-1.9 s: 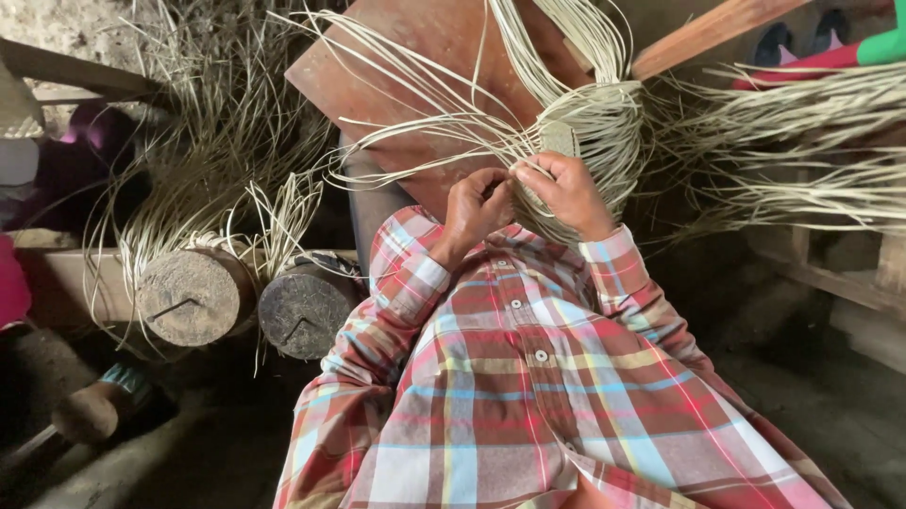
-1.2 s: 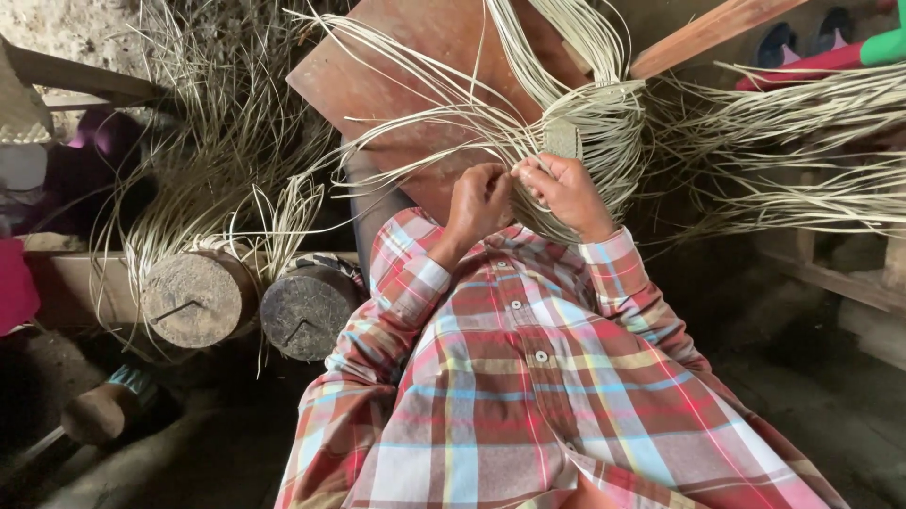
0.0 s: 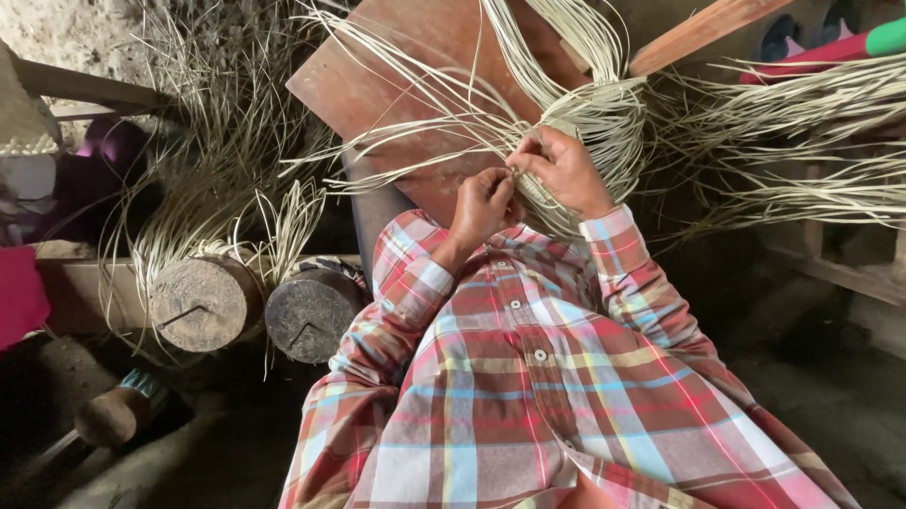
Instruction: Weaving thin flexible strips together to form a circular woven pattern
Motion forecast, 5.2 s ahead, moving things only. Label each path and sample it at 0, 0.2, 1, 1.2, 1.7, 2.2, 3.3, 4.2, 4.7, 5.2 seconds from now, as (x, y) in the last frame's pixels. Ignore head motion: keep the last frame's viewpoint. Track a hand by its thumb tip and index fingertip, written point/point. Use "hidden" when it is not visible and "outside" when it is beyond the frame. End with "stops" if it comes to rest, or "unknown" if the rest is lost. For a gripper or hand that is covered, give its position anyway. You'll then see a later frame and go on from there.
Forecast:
left hand: (512, 180)/(520, 181) (512, 179)/(518, 182) (514, 177)/(520, 179) (522, 180)/(521, 185) (522, 179)/(528, 183) (524, 188)/(517, 180) (525, 180)/(525, 189) (538, 179)/(537, 189) (537, 183)/(533, 184) (525, 188)/(523, 191)
right hand: (507, 159)/(511, 149) (518, 184)/(523, 178) (510, 188)/(523, 177) (530, 205)/(541, 198) (538, 205)/(553, 240) (516, 171)/(539, 193) (544, 198)/(578, 215) (550, 188)/(555, 211) (534, 173)/(552, 188) (519, 168)/(544, 169)

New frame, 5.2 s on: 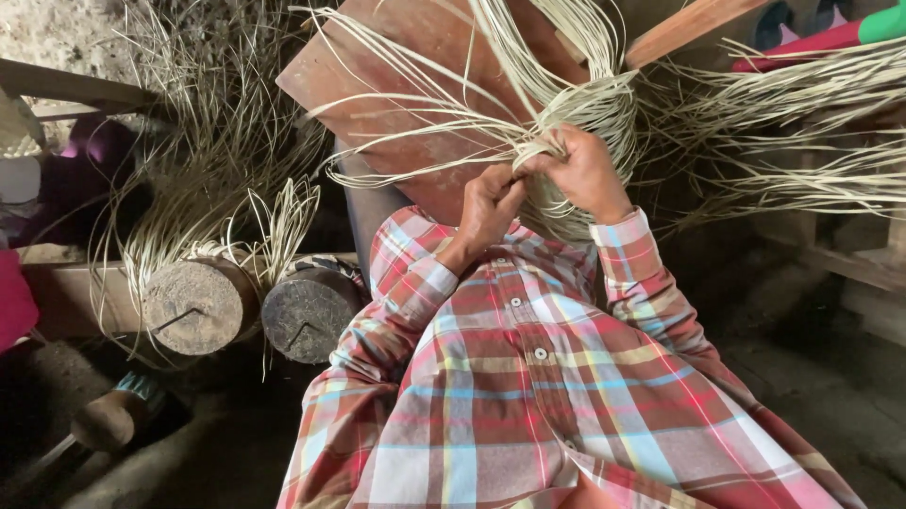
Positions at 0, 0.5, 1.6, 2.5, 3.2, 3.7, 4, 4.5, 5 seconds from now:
right hand: (516, 163)/(542, 164) (526, 187)/(544, 188) (547, 179)/(549, 187) (520, 167)/(551, 168) (558, 180)/(593, 209) (528, 189)/(533, 184) (537, 174)/(533, 171) (515, 163)/(529, 156) (513, 166)/(526, 155)

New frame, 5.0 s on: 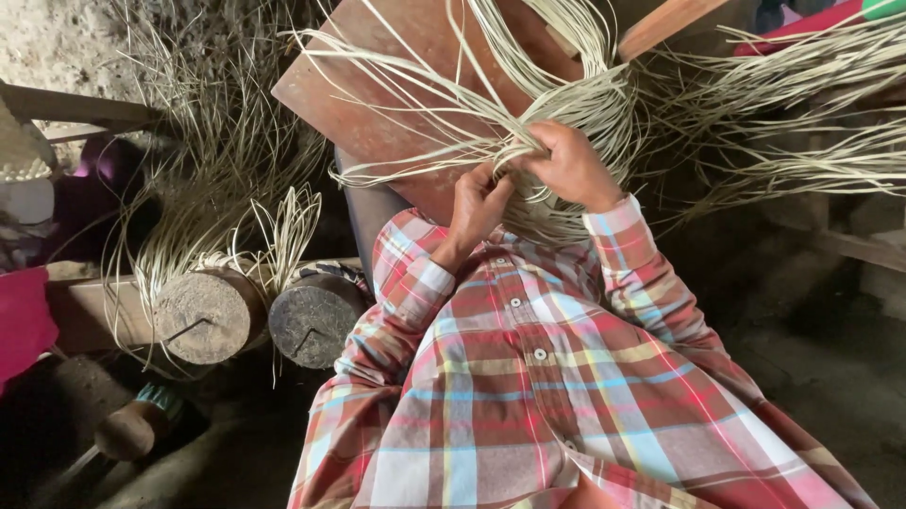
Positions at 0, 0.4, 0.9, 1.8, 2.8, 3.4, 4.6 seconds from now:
left hand: (511, 180)/(512, 187) (521, 177)/(521, 182) (525, 179)/(529, 173) (526, 175)/(522, 167) (518, 178)/(509, 168) (503, 169)/(504, 147) (514, 165)/(510, 171)
right hand: (507, 165)/(519, 153) (526, 185)/(531, 176) (548, 172)/(558, 211) (512, 167)/(519, 151) (536, 184)/(567, 114) (535, 209)/(534, 209) (516, 208)/(543, 220)

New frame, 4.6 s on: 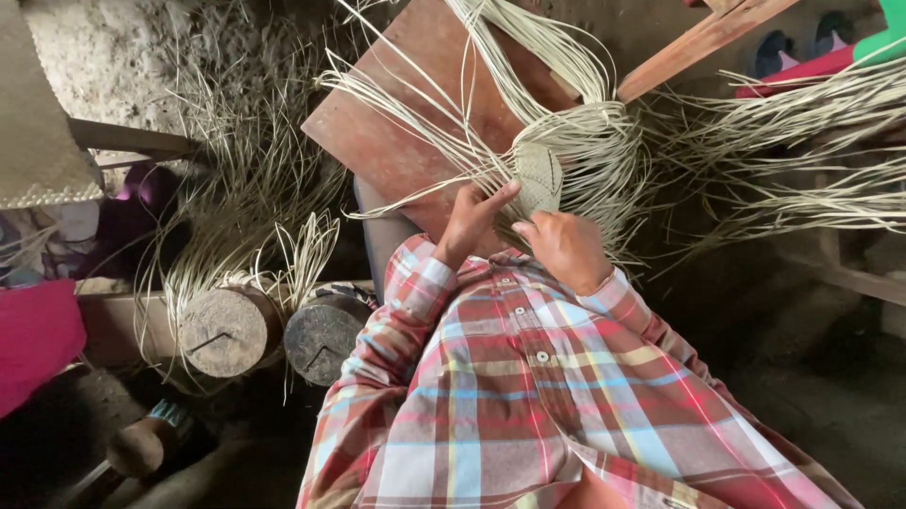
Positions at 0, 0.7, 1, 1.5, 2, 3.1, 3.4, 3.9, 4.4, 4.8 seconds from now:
circular straw weaving with long loose strands: (535, 178) (536, 185) (535, 181) (543, 178) (539, 189) (523, 198) (529, 200) (527, 198) (522, 193) (514, 192)
left hand: (517, 189)/(514, 196) (519, 188)/(515, 191) (515, 195)/(515, 198) (508, 206)/(506, 207) (519, 183)/(512, 179) (509, 212)/(502, 202) (515, 194)/(509, 190) (500, 181)/(499, 191) (509, 189)/(485, 177) (498, 189)/(494, 190)
right hand: (518, 228)/(544, 239) (484, 151)/(484, 151) (502, 148)/(495, 152) (483, 215)/(482, 200) (527, 171)/(524, 164) (500, 204)/(504, 200) (504, 195)/(505, 192) (500, 187)/(503, 192) (495, 173)/(495, 184) (498, 171)/(498, 182)

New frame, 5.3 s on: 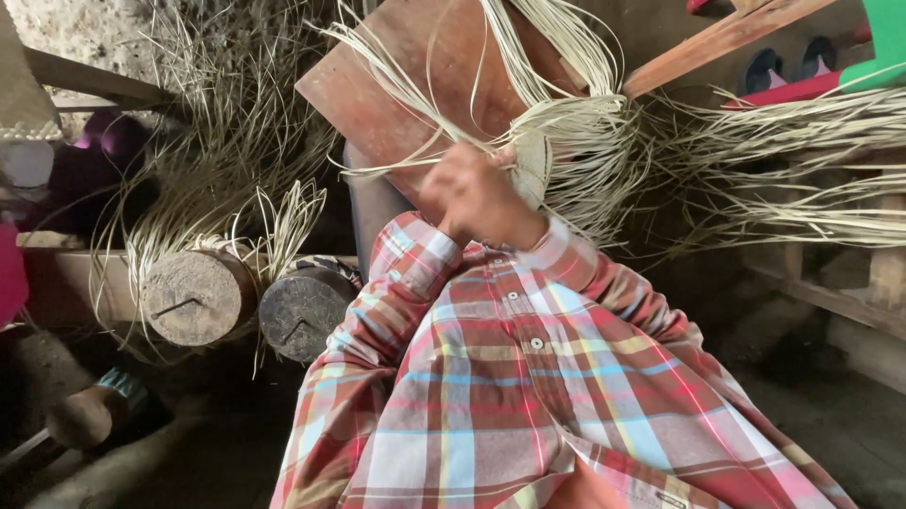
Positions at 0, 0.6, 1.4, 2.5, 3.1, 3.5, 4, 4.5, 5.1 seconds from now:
circular straw weaving with long loose strands: (527, 168) (528, 173) (528, 177) (531, 176) (544, 177) (534, 174) (547, 175) stops
left hand: (491, 177)/(487, 193) (524, 161)/(509, 181) (455, 200)/(454, 190) (484, 206)/(485, 203) (498, 200)/(503, 193) (493, 200)/(502, 192) (502, 201)/(510, 198) (487, 192)/(495, 185) (498, 189)/(497, 187)
right hand: (428, 193)/(422, 194) (541, 187)/(548, 233) (504, 192)/(502, 199) (505, 195)/(507, 204) (514, 173)/(514, 170) (491, 172)/(489, 170) (523, 210)/(526, 221) (509, 205)/(512, 205) (509, 202)/(509, 199)

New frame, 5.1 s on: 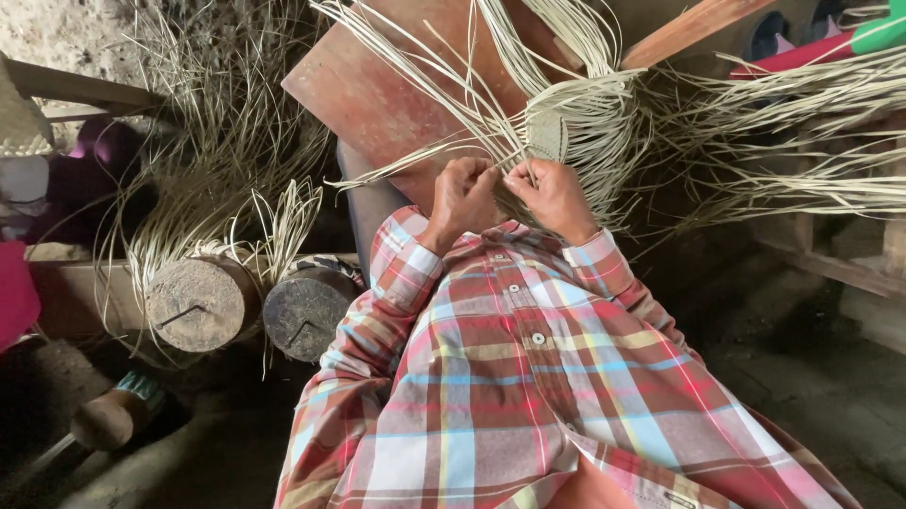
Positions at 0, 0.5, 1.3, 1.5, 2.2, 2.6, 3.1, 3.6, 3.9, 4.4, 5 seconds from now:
left hand: (495, 172)/(495, 169) (494, 172)/(499, 169) (493, 171)/(496, 163) (496, 173)/(498, 167) (494, 169)/(499, 166) (499, 167)/(505, 172) (504, 178)/(514, 178) stops
right hand: (508, 185)/(508, 182) (512, 174)/(523, 190) (490, 165)/(495, 160) (490, 163)/(492, 157) (491, 154)/(492, 147) (513, 178)/(512, 168) (498, 173)/(525, 167) (502, 190)/(532, 196) (527, 190)/(540, 198) (518, 173)/(518, 177) (509, 168)/(519, 160)

